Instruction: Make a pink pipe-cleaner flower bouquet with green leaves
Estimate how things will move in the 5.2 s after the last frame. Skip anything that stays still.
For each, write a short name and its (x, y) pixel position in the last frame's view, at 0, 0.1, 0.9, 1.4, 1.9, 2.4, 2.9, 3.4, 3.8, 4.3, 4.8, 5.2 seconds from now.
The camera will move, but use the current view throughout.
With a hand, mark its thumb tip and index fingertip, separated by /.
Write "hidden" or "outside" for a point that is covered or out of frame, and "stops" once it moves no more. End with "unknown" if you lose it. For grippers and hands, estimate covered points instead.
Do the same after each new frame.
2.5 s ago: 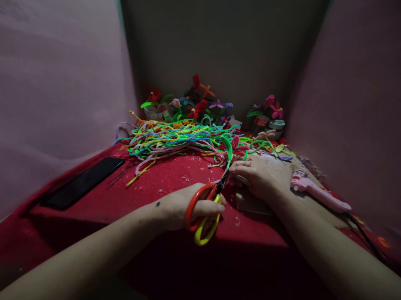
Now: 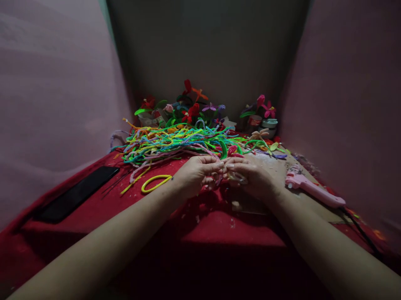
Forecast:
pink flower with green leaves: (226, 154) (226, 154) (222, 162) (225, 156) (227, 156) (223, 147) (222, 135) (212, 132) (212, 137) (214, 141) (221, 138) (225, 134)
white perforated tape spool: (237, 178) (236, 178) (233, 172) (246, 180) (265, 176) (263, 179) (270, 186) stops
left hand: (227, 165)/(225, 169) (227, 167)/(223, 171) (220, 169)/(217, 173) (224, 177)/(222, 175) (225, 171)/(215, 177) (227, 167)/(222, 172) (226, 160)/(224, 165) (216, 152)/(210, 159) (218, 154)/(214, 153) (217, 151)/(218, 150) (186, 129)/(190, 132) (189, 130)/(190, 136)
right hand: (229, 169)/(226, 170) (227, 170)/(225, 171) (223, 175)/(220, 157) (236, 174)/(230, 168) (252, 176)/(260, 157) (251, 180)/(254, 174) (220, 167)/(218, 177) (208, 162)/(205, 169) (211, 164)/(211, 175) (214, 164)/(216, 176) (218, 160)/(221, 171) (223, 159)/(220, 162)

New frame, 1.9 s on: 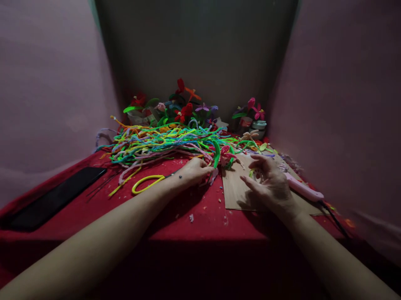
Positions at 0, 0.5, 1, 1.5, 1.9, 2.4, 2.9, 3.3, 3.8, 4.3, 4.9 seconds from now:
pink flower with green leaves: (220, 156) (218, 146) (219, 136) (211, 135) (209, 140) (209, 144) (215, 141) (219, 139) (217, 146) (212, 149) (214, 149)
white perforated tape spool: (256, 174) (253, 178) (260, 185) stops
left hand: (218, 170)/(208, 176) (221, 166)/(215, 171) (219, 160)/(217, 164) (210, 152)/(204, 158) (212, 153)/(208, 153) (211, 151)/(212, 149) (181, 128)/(185, 131) (183, 130)/(184, 135) (191, 133)/(201, 156) (213, 160)/(212, 167) (197, 137)/(193, 154)
right hand: (244, 175)/(251, 157) (243, 178)/(245, 173) (214, 166)/(212, 177) (202, 162)/(199, 169) (205, 164)/(204, 175) (207, 163)/(210, 176) (212, 160)/(214, 170) (216, 159)/(213, 162) (221, 158)/(219, 159) (215, 163)/(214, 168) (215, 162)/(214, 167)

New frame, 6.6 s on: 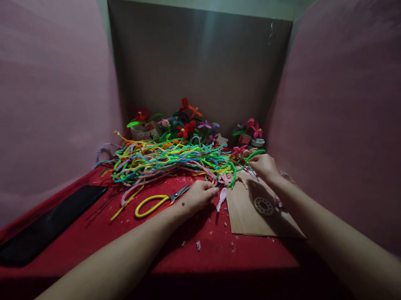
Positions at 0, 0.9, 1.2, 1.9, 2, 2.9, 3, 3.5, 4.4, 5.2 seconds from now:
pale pink pipe-cleaner petal: hidden hidden hidden hidden hidden (236, 179) (243, 179) (257, 163) (248, 173) (233, 170)
curved green pipe cleaner: (234, 173) (232, 169) (235, 177) (236, 160) hidden hidden hidden hidden hidden hidden
left hand: (221, 189)/(214, 199) (207, 185)/(207, 187) (209, 186)/(208, 188) (210, 191)/(208, 195) (210, 192)/(209, 195) (212, 196)/(210, 201) (213, 196)/(212, 201) (236, 178)/(229, 179) (230, 175)/(230, 179) (232, 168)/(228, 170)
right hand: (250, 165)/(248, 166) (230, 179)/(225, 180) (237, 171)/(234, 173) (244, 161)/(241, 161) (242, 162)/(238, 163) (239, 181)/(240, 182) (242, 176)/(243, 180) (254, 162)/(252, 161) (245, 167)/(242, 169) (237, 172)/(234, 182)

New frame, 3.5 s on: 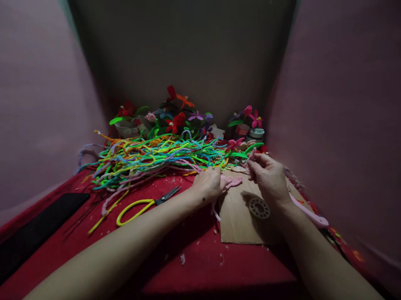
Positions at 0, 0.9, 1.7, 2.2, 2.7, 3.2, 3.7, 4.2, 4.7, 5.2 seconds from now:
pale pink pipe-cleaner petal: (251, 163) (240, 174) (221, 173) (224, 178) (228, 172) (228, 182) (224, 185) (224, 185) (224, 185) (227, 182)
left hand: (229, 178)/(221, 178) (222, 174)/(222, 179) (221, 170)/(217, 172) (221, 176)/(216, 181) (215, 171)/(214, 178) (182, 173)/(181, 179) (163, 165)/(162, 171) (130, 191)/(138, 193) (147, 181)/(151, 182) (225, 184)/(224, 184)
right hand: (248, 160)/(246, 159) (238, 167)/(234, 168) (226, 175)/(224, 185) (230, 176)/(228, 184) (237, 172)/(234, 174) (235, 178)/(231, 181) (239, 175)/(235, 173) (225, 186)/(219, 182) (174, 264)/(164, 265) (196, 232)/(201, 232)

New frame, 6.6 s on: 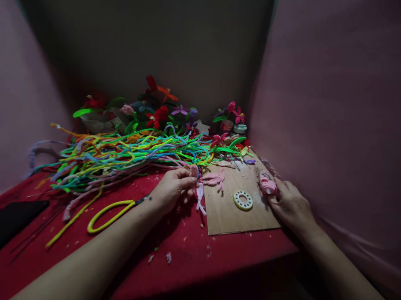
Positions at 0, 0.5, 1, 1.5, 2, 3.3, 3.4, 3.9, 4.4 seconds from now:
pink hot glue gun: (268, 185) (278, 168) (222, 168) (223, 171) (224, 171) (225, 172) (226, 172) (229, 172) (226, 174)
pale pink pipe-cleaner petal: (194, 172) (195, 171) (179, 166) (183, 169) stops
left hand: (201, 181)/(195, 182) (202, 178)/(200, 179) (185, 171)/(184, 180) (189, 176)/(184, 184) (189, 177)/(183, 185) (188, 175)/(182, 184) (188, 174)/(181, 183) (189, 176)/(184, 183) (189, 175)/(184, 184)
right hand: (273, 192)/(271, 178) (266, 178)/(260, 172) (217, 182)/(209, 188) (215, 182)/(215, 192) (216, 181)/(218, 193) stops

